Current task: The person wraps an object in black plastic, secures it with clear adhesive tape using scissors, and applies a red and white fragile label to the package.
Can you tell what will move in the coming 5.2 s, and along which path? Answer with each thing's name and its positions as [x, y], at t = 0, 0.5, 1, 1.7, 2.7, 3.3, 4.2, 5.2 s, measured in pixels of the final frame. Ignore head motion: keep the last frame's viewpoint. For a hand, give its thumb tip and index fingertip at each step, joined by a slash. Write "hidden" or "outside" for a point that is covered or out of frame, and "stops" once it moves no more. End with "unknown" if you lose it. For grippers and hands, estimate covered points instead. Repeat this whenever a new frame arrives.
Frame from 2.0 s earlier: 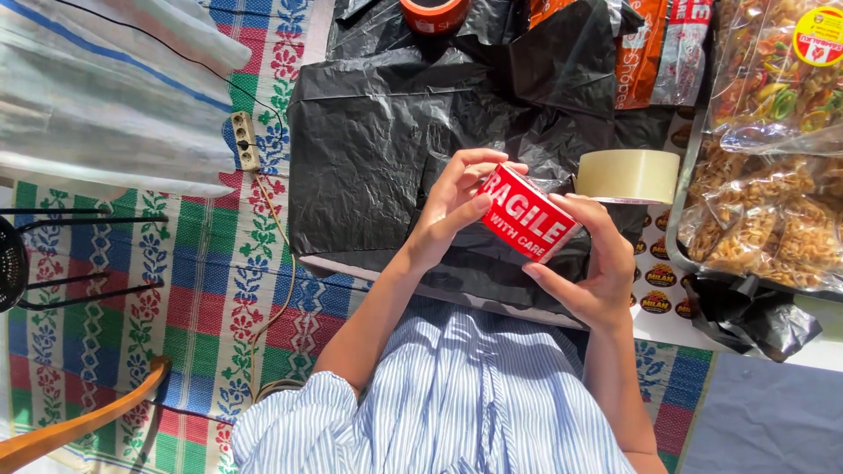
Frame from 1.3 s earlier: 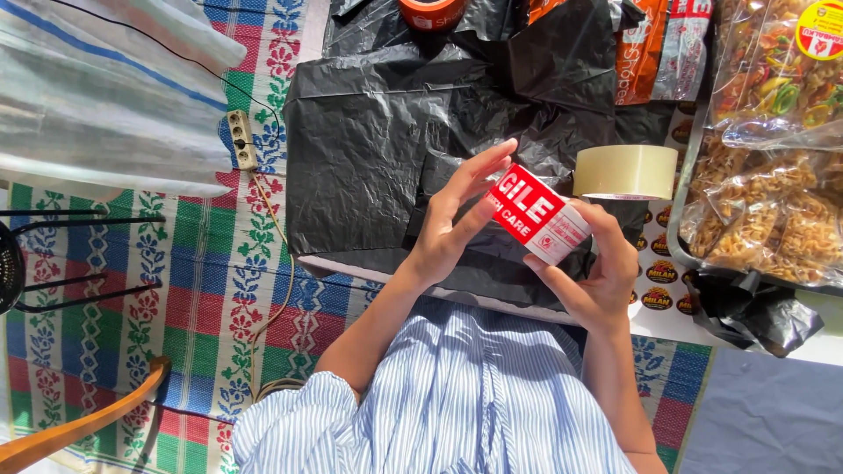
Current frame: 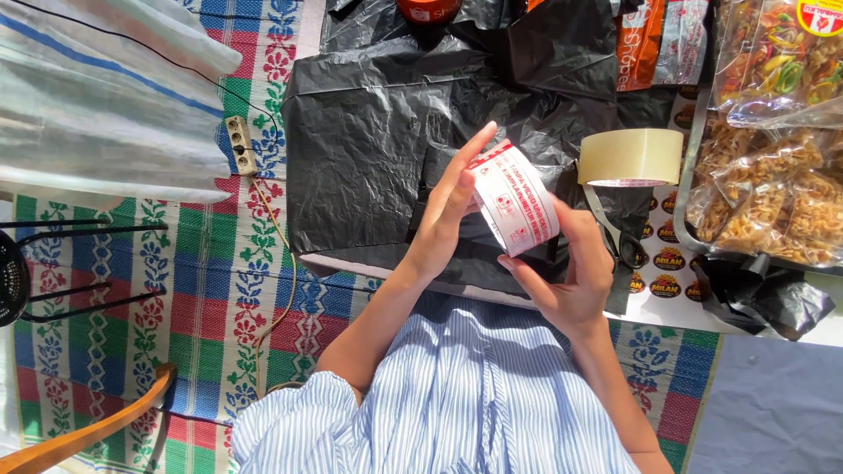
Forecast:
left hand: [462, 176]/[489, 125] [512, 218]/[506, 201] [508, 207]/[503, 189] [508, 211]/[499, 198] [537, 220]/[508, 190] [529, 216]/[502, 185] [534, 212]/[505, 184] [534, 211]/[507, 179]
right hand: [507, 255]/[550, 200] [498, 235]/[538, 198] [496, 231]/[538, 198] [494, 230]/[536, 200] [493, 221]/[539, 189] stops

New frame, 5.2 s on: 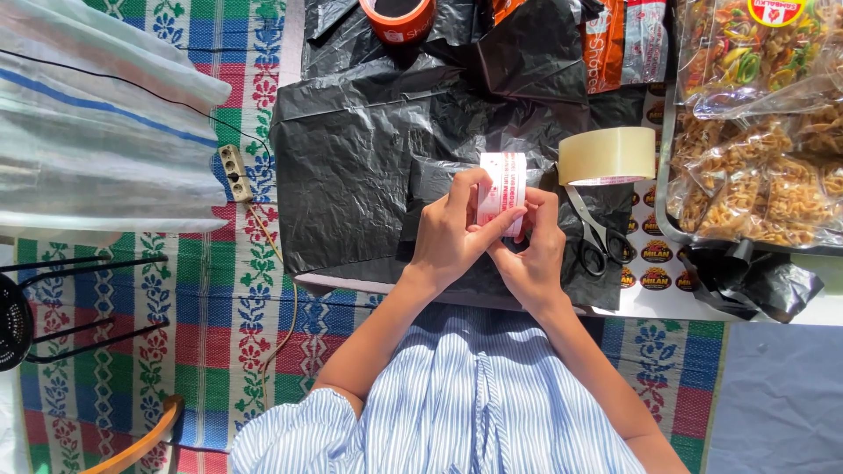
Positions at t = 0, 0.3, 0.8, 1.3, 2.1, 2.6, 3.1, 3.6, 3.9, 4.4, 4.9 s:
left hand: [516, 216]/[487, 186] [515, 213]/[489, 190] [513, 214]/[492, 191] [513, 218]/[493, 198] [513, 220]/[498, 198] [514, 214]/[500, 196] [512, 216]/[504, 193] [512, 219]/[509, 195] [512, 222]/[507, 205] [509, 227]/[502, 199] [514, 220]/[487, 175]
right hand: [481, 228]/[518, 192] [484, 228]/[517, 193] [484, 229]/[515, 198] [484, 232]/[516, 201] [483, 230]/[513, 201] [487, 233]/[515, 204] [486, 232]/[514, 204] [488, 233]/[515, 206] [484, 233]/[512, 206] [484, 240]/[505, 213] [523, 208]/[504, 196]

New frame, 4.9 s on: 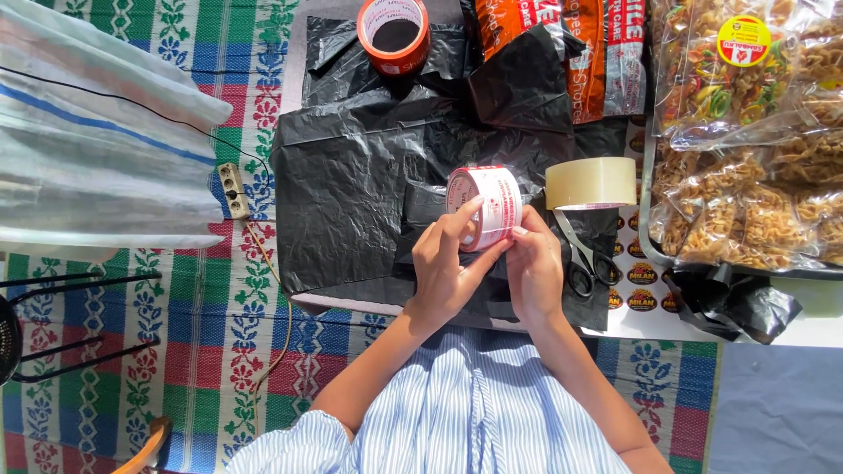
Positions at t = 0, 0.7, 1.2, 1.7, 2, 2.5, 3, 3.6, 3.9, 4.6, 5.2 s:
red and white fragile tape roll: [485, 207] [494, 205] [488, 213] [502, 216] [507, 221] [514, 220] [505, 217] stops
left hand: [505, 243]/[478, 200] [503, 248]/[492, 213] [501, 236]/[488, 196] [480, 237]/[486, 222] [472, 233]/[473, 227] [477, 228]/[471, 226] [460, 216]/[456, 218] [463, 220]/[453, 210] [461, 226]/[466, 213] [450, 212]/[453, 213] [456, 214]/[463, 212]
right hand: [514, 231]/[496, 220] [517, 245]/[510, 226] [497, 240]/[488, 217] [500, 241]/[498, 219] [493, 246]/[490, 227] [491, 246]/[491, 228] [487, 252]/[486, 228] [488, 250]/[488, 226] [483, 252]/[483, 228] [473, 248]/[479, 224] [482, 245]/[488, 222]

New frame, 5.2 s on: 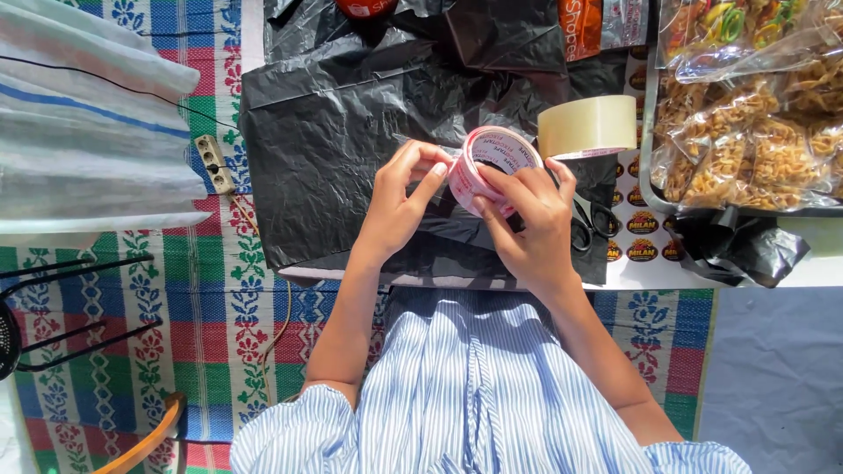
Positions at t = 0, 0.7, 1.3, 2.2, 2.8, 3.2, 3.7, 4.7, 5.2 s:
red and white fragile tape roll: [497, 169] [492, 190] [489, 193] [505, 198] [503, 195] [503, 195] [509, 193] [502, 197] [511, 195]
left hand: [445, 166]/[452, 163] [467, 160]/[453, 174] [467, 157]/[461, 176] [469, 161]/[469, 184] [468, 161]/[471, 186] [466, 159]/[463, 187] [447, 150]/[463, 190] [465, 161]/[453, 202] [473, 166]/[467, 199]
right hand: [474, 197]/[479, 171] [495, 192]/[490, 164] [498, 193]/[495, 166] [524, 165]/[512, 173] [522, 168]/[510, 175] [515, 169]/[503, 176] [524, 162]/[516, 173] [506, 167]/[503, 175] [521, 170]/[517, 179]

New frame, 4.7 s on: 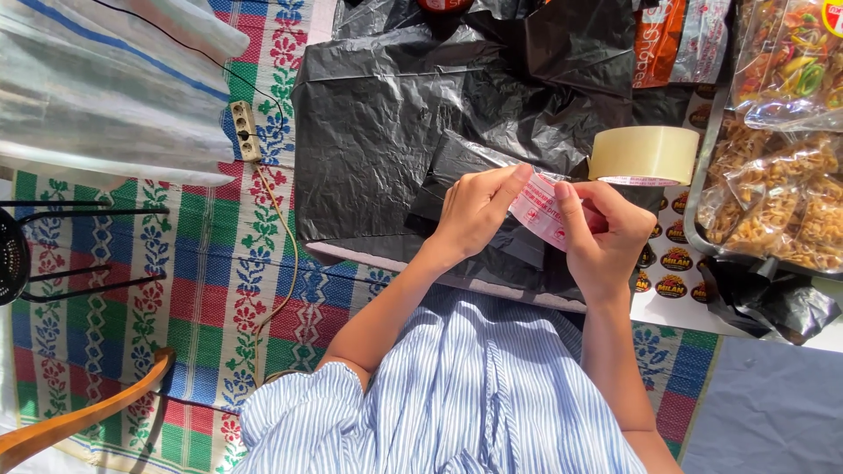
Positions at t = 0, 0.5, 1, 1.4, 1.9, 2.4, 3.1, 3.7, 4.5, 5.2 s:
red and white fragile tape roll: [553, 211] [562, 211] [555, 214] [560, 213] [561, 214] [558, 213] [565, 211] [562, 214] [570, 217] [573, 215]
left hand: [526, 169]/[502, 207] [530, 176]/[516, 207] [530, 174]/[516, 208] [522, 174]/[515, 205] [521, 175]/[510, 205] [518, 173]/[505, 204] [492, 157]/[486, 195] [511, 163]/[488, 201] stops
right hand: [563, 182]/[556, 190] [577, 187]/[568, 196] [572, 199]/[565, 212] [579, 185]/[568, 215] [578, 184]/[568, 214] [572, 183]/[563, 213] [582, 192]/[572, 223] [574, 189]/[578, 226] [568, 190]/[580, 227] [569, 188]/[571, 218]

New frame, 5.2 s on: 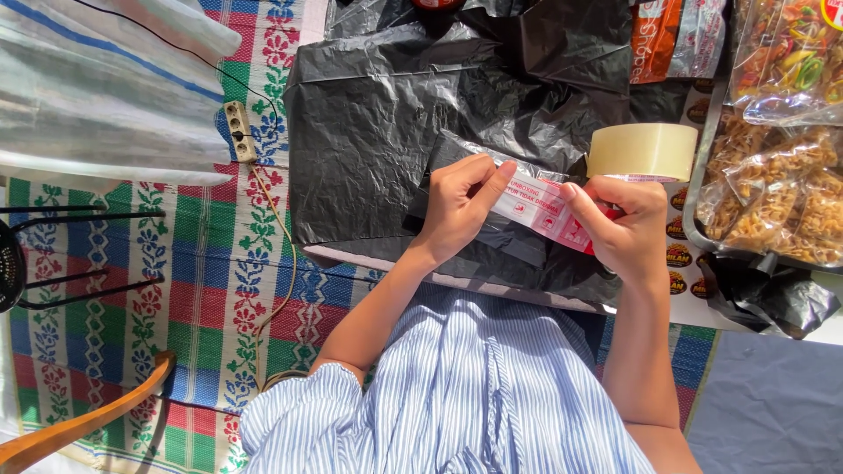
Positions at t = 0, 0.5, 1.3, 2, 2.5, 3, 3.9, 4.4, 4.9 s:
red and white fragile tape roll: [574, 215] [577, 211] [612, 220] [600, 223] [597, 224] [593, 224] [610, 235] [606, 232] [601, 232]
left hand: [514, 166]/[487, 202] [513, 161]/[484, 199] [512, 157]/[479, 190] [502, 162]/[467, 195] [501, 157]/[474, 197] [498, 157]/[472, 195] [494, 148]/[465, 188] [488, 150]/[450, 183] [484, 149]/[447, 184]
right hand: [570, 187]/[572, 217] [569, 183]/[570, 212] [619, 184]/[640, 231] [606, 192]/[615, 228] [598, 184]/[609, 234] [587, 187]/[599, 234] [618, 196]/[624, 254] [614, 209]/[616, 233] [608, 207]/[608, 232]

